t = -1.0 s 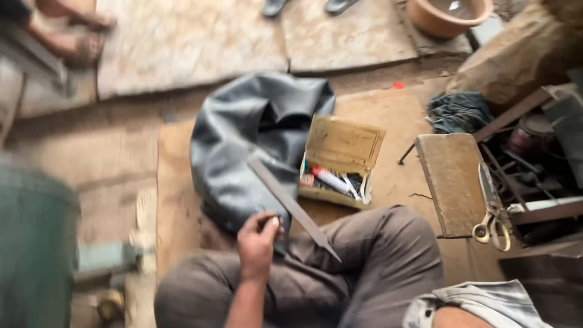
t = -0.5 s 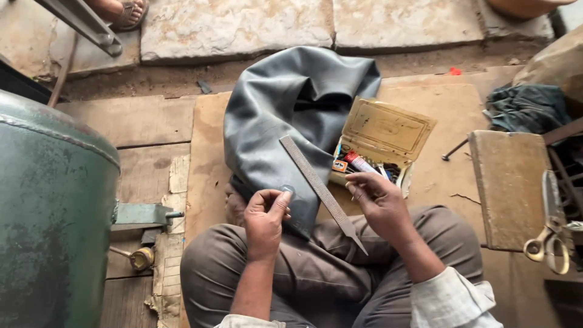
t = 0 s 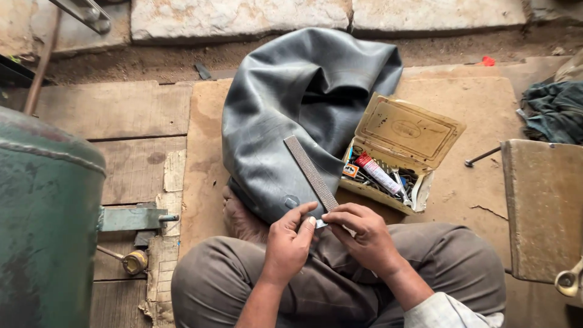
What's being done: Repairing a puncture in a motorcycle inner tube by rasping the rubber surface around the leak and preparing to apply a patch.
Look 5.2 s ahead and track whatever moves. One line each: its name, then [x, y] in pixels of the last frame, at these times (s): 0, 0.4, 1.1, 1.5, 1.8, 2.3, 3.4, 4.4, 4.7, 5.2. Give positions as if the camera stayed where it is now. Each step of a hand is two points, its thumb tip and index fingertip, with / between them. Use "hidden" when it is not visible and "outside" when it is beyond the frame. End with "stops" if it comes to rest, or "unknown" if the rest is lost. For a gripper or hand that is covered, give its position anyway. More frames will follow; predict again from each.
small blue-backed rubber patch: [320, 223] [345, 193] [342, 201] [329, 214] [317, 218] [314, 217] [311, 220] stops
left hand: [313, 217]/[317, 204] [260, 189]/[247, 178] [290, 202]/[293, 195] [293, 209]/[300, 202] [292, 209]/[301, 202] [293, 209]/[300, 205] [306, 217]/[301, 210] [305, 215]/[297, 211] [292, 209]/[295, 205] [289, 208]/[296, 204]
right hand: [331, 227]/[326, 214] [356, 197]/[352, 194] [349, 201]/[345, 196] [338, 214]/[332, 207] [325, 220]/[321, 211] [320, 217]/[316, 214] [319, 214]/[325, 207] [321, 236]/[313, 227] [321, 237]/[313, 228] [322, 232]/[316, 225]

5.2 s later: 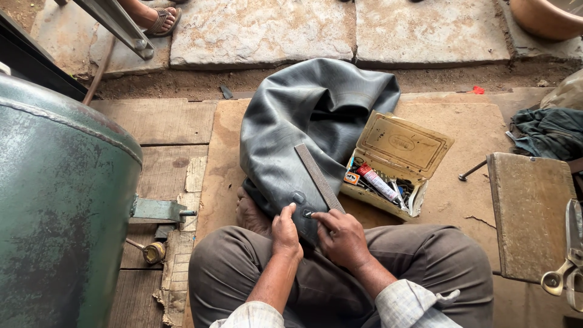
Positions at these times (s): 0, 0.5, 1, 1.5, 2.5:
left hand: [291, 203]/[298, 202] [291, 203]/[296, 203] [307, 211]/[299, 205] [307, 211]/[300, 205] [291, 200]/[297, 198]

